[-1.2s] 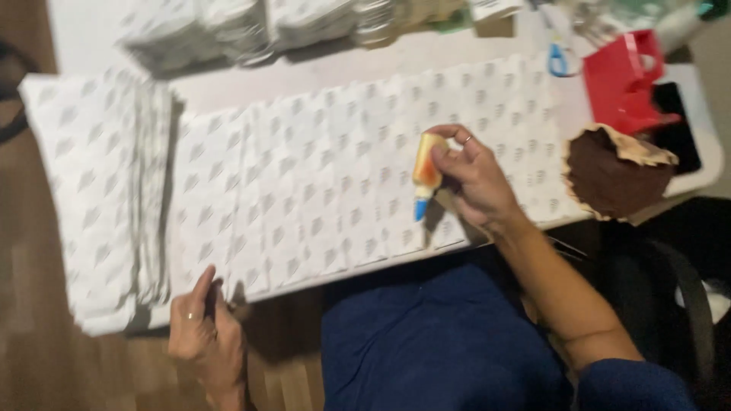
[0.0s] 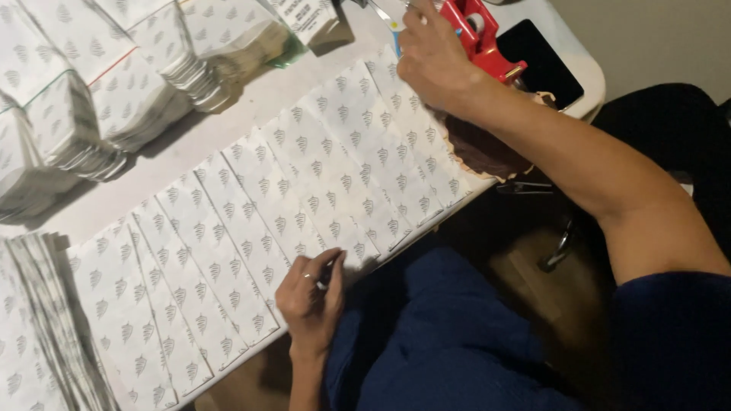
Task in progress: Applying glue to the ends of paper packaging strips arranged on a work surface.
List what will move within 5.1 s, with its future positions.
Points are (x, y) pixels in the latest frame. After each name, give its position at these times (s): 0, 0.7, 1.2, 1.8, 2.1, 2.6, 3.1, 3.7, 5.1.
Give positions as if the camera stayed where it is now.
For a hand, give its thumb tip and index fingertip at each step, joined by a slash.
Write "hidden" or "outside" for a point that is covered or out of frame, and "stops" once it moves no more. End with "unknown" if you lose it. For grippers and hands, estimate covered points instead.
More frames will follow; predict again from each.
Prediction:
small yellow glue bottle with blue nozzle: (399, 34) (461, 79) (454, 85) (456, 56) (462, 37) (459, 38) (466, 30) (475, 59) (471, 38)
left hand: (341, 255)/(335, 251) (468, 194)/(464, 191) (455, 199)/(457, 181) (462, 200)/(458, 176) (456, 198)/(461, 194) (454, 201)/(456, 193) stops
right hand: (419, 66)/(421, 68) (483, 188)/(476, 173) (480, 85)/(447, 77) (476, 71)/(453, 53) (452, 54)/(472, 33) (444, 58)/(480, 24) (450, 46)/(478, 12) (458, 71)/(503, 27) (460, 56)/(498, 27)

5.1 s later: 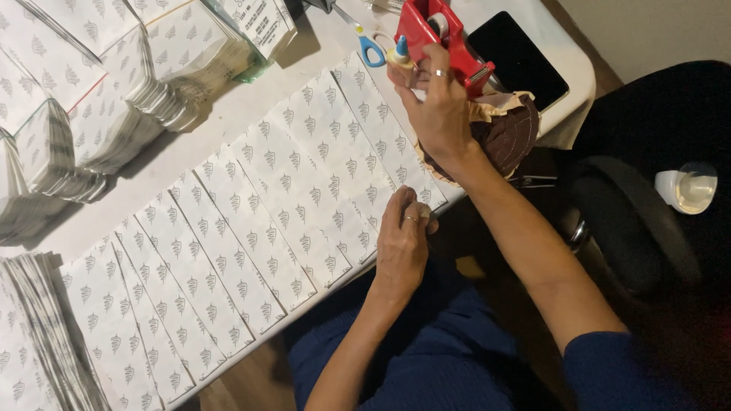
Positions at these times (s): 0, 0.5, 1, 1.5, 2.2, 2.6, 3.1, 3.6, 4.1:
left hand: (417, 212)/(419, 211) (430, 212)/(423, 197) (430, 213)/(426, 208) (424, 210)/(423, 211) (422, 210)/(411, 208) (433, 203)/(415, 199) (422, 214)/(419, 203) (385, 242)/(378, 233) (395, 233)/(388, 228)
right hand: (395, 82)/(419, 52) (439, 201)/(430, 186) (447, 199)/(444, 196) (442, 194)/(443, 195) (428, 193)/(438, 178) (436, 186)/(442, 178) (431, 188)/(441, 175) (403, 230)/(397, 218) (403, 233)/(402, 225)

